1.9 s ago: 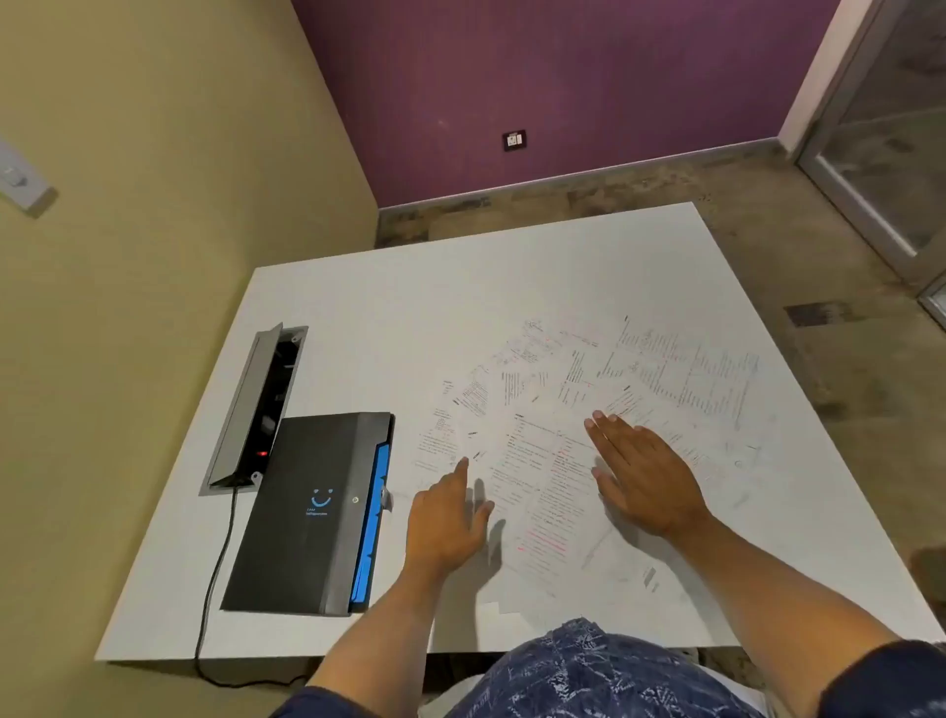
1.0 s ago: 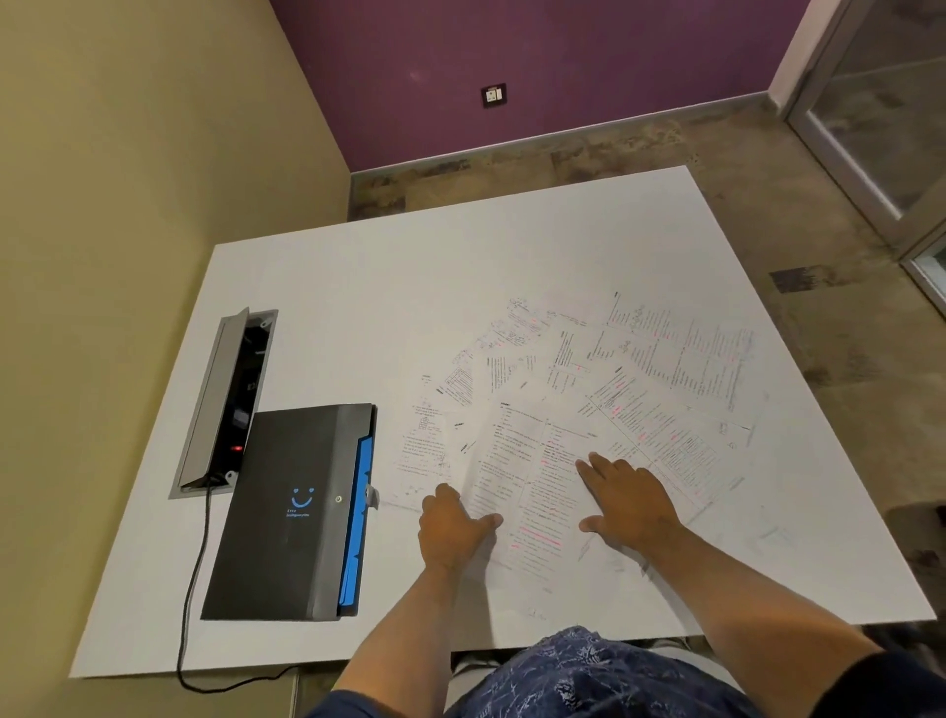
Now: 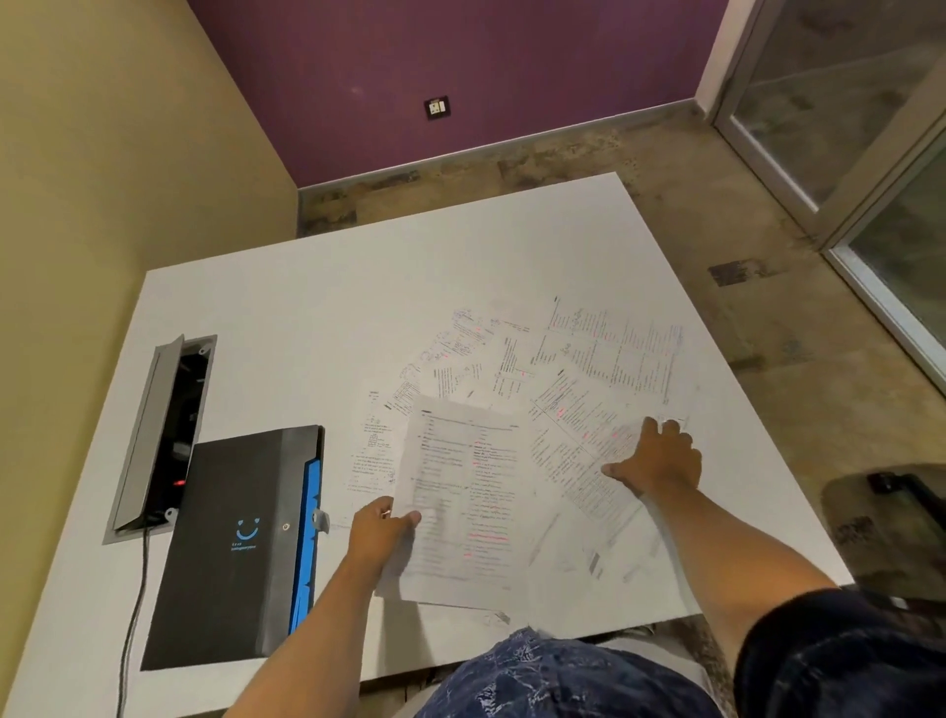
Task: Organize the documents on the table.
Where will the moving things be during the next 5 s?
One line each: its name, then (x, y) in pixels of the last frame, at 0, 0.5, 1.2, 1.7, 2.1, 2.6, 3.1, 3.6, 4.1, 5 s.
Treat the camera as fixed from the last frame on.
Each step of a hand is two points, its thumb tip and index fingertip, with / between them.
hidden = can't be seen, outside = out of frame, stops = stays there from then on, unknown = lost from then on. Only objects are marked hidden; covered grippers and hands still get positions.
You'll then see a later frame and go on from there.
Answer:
stack of printed papers: (466, 500) (453, 506) (437, 546) (479, 508) (470, 481) (482, 448) (476, 461) (461, 444) (432, 470) (414, 511)
printed sheet with red marks: (591, 437) (585, 447) (514, 453) (471, 471) (473, 457) (480, 445) hidden hidden hidden hidden
left hand: (416, 521)/(413, 520) (404, 517)/(407, 514) (415, 518)/(425, 499) (423, 477)/(442, 484) (416, 493)/(425, 446) (405, 469)/(422, 447) (433, 456)/(427, 439) (430, 482)/(423, 455) (392, 469)/(392, 461) (374, 514)/(372, 505)
right hand: (600, 467)/(649, 429) (635, 433)/(643, 441) (563, 451)/(574, 452) (515, 488)/(512, 480) (508, 487)/(500, 459) (534, 471)/(519, 428) (504, 449)/(516, 399) (509, 464)/(506, 438) (562, 496)/(599, 452) (561, 485)/(579, 446)

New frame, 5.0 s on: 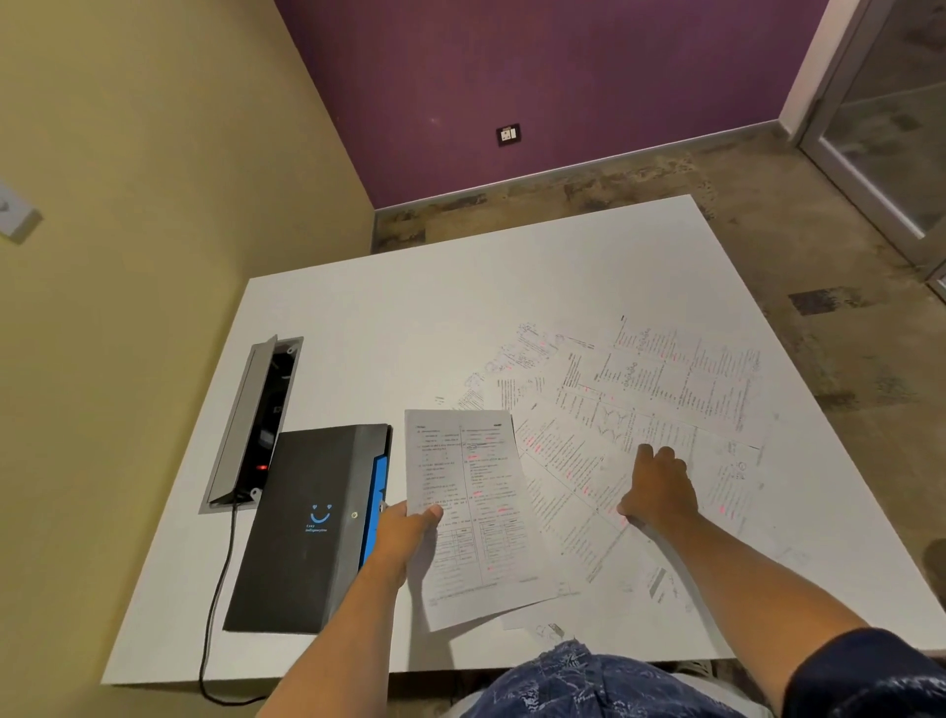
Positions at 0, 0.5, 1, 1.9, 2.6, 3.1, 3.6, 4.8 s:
stack of printed papers: (476, 511) (478, 512) (475, 517) (479, 525) (476, 518) (479, 503) (486, 534) (616, 438)
printed sheet with red marks: (579, 481) (579, 481) (579, 481) (579, 481) (588, 484) (614, 389) (514, 466) hidden
left hand: (437, 511)/(435, 502) (441, 511)/(438, 503) (438, 516)/(436, 506) (442, 522)/(441, 516) (441, 515)/(439, 510) (441, 496)/(440, 486) (464, 456)/(476, 462) (497, 509)/(476, 517)
right hand: (623, 503)/(643, 465) (637, 501)/(647, 464) (641, 501)/(639, 463) (617, 505)/(669, 479) (624, 507)/(666, 481) (683, 437)/(680, 440) (582, 488)/(586, 454) (642, 445)/(656, 423)

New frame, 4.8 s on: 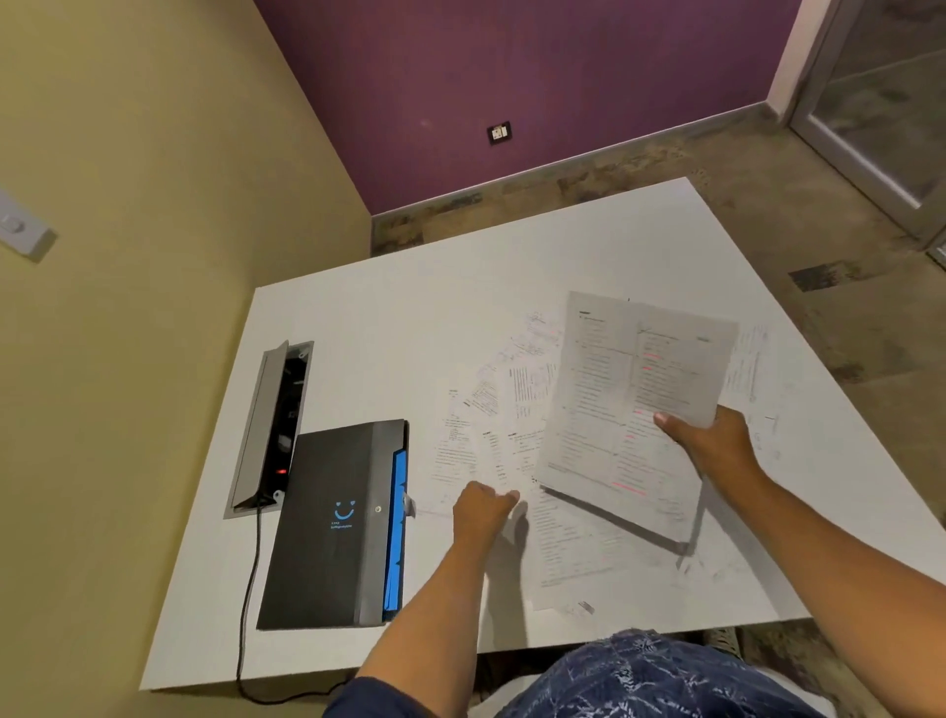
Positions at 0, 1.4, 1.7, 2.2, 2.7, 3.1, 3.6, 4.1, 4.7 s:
stack of printed papers: (633, 415) (661, 450) (649, 463) (610, 475) (592, 438) (640, 463) (638, 462) (639, 466) (650, 469)
printed sheet with dark pictures: (554, 503) (500, 467) (444, 443) (554, 427) hidden hidden hidden hidden hidden
left hand: (520, 493)/(499, 502) (463, 497)/(461, 494) (429, 492)/(430, 487) (526, 460)/(520, 448) (532, 448)/(520, 461) (533, 522)/(474, 516) (532, 528)/(485, 512) (529, 520)/(480, 506) (526, 512)/(482, 490)
right hand: (659, 419)/(671, 397) (687, 447)/(694, 424) (673, 455)/(675, 431) (613, 438)/(604, 421) (620, 437)/(623, 409) (662, 458)/(666, 428) (662, 456)/(665, 430) (663, 459)/(663, 434) (674, 464)/(676, 438)

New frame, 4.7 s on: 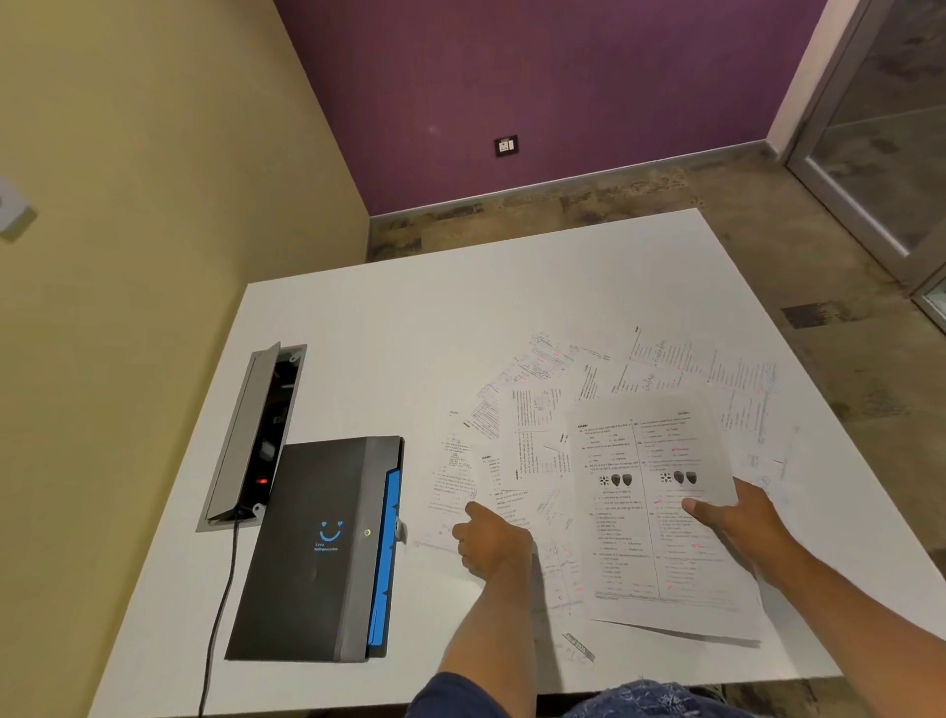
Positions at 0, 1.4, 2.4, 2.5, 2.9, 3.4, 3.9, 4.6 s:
stack of printed papers: (659, 509) (662, 514) (681, 508) (678, 510) (672, 524) (663, 497) (628, 536) (581, 421)
printed sheet with diagrams: (544, 429) (544, 429) (537, 421) (523, 415) (460, 399) (533, 481) (580, 495) hidden
left hand: (527, 546)/(481, 519) (550, 465)/(501, 443) (491, 437)/(490, 434) (472, 427)/(473, 426) (394, 434)/(394, 436) (458, 419)/(456, 428) (537, 407)/(525, 414) (538, 445)/(533, 417)
right hand: (685, 507)/(686, 479) (689, 510)/(690, 485) (698, 502)/(699, 478) (697, 502)/(699, 479) (698, 518)/(691, 495) (651, 482)/(652, 452) (633, 473)/(620, 455) (615, 426)/(618, 403)

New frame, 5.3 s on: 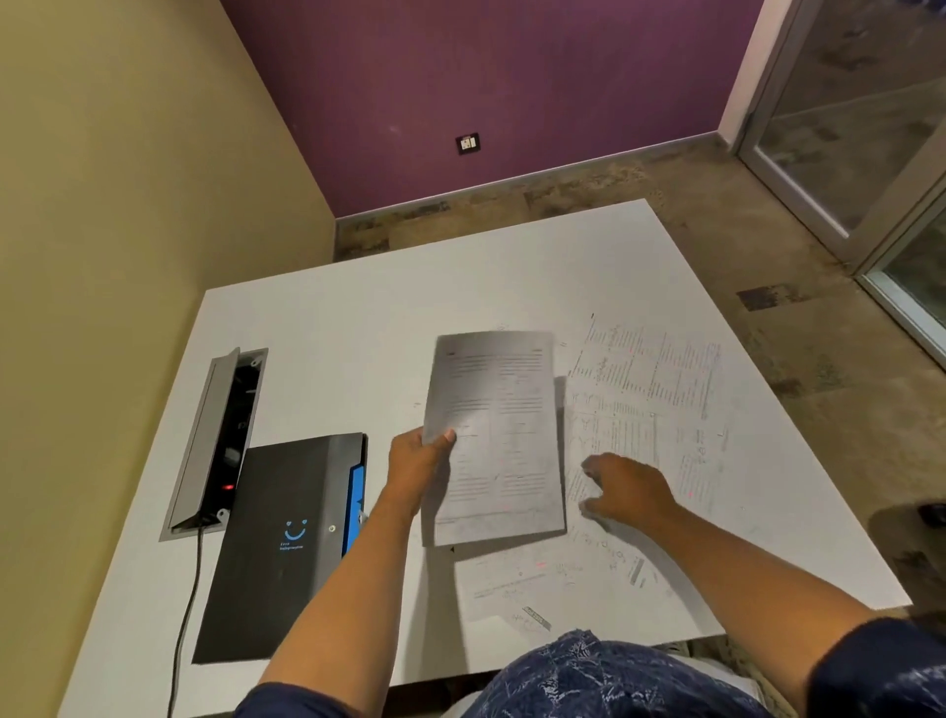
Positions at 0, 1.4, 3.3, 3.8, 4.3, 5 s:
stack of printed papers: (494, 437) (462, 479) (455, 479) (479, 478) (507, 476) (491, 449)
printed sheet with handwritten notes: (599, 444) (588, 431) (505, 499) (456, 494) (500, 477) hidden
left hand: (453, 433)/(450, 428) (419, 475)/(412, 473) (433, 472)/(429, 469) unknown
right hand: (581, 507)/(588, 475) (606, 514)/(576, 459) (506, 442)/(501, 411) (510, 440)/(535, 396) (542, 446)/(540, 422) (516, 463)/(524, 424)

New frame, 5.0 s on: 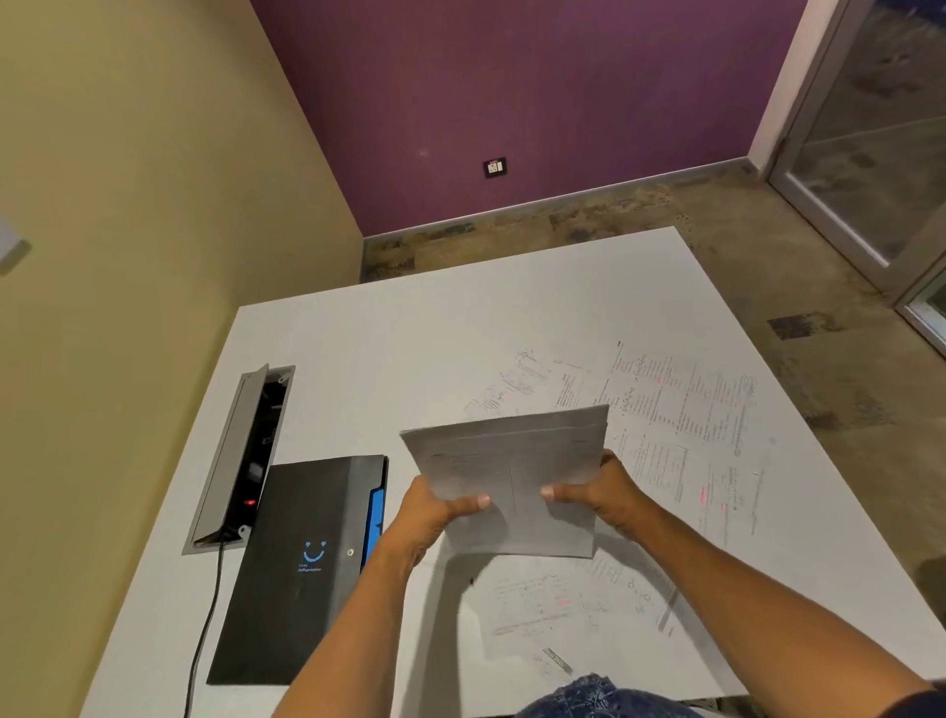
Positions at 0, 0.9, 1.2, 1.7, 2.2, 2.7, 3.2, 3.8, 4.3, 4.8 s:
stack of printed papers: (514, 481) (479, 514) (480, 511) (480, 510) (478, 508) (544, 511) (526, 452) (519, 484) (517, 493) (511, 481)
printed sheet with curve diagrams: (650, 462) (650, 462) (610, 434) (608, 424) (515, 463) (542, 501) hidden hidden hidden hidden
left hand: (494, 502)/(478, 462) (448, 511)/(434, 505) (448, 509)/(436, 504) (451, 505)/(437, 501) (458, 510)/(461, 502) (489, 507)/(493, 497) (512, 480)/(496, 446) (487, 473)/(481, 468) (485, 485)/(475, 478) (477, 475)/(468, 468)
right hand: (540, 498)/(548, 456) (608, 497)/(612, 447) (618, 522)/(626, 469) (619, 481)/(612, 474) (472, 523)/(465, 490) (571, 466)/(569, 447) (551, 463)/(551, 433) (572, 470)/(569, 448) (606, 458)/(603, 424) (605, 449)/(596, 423)

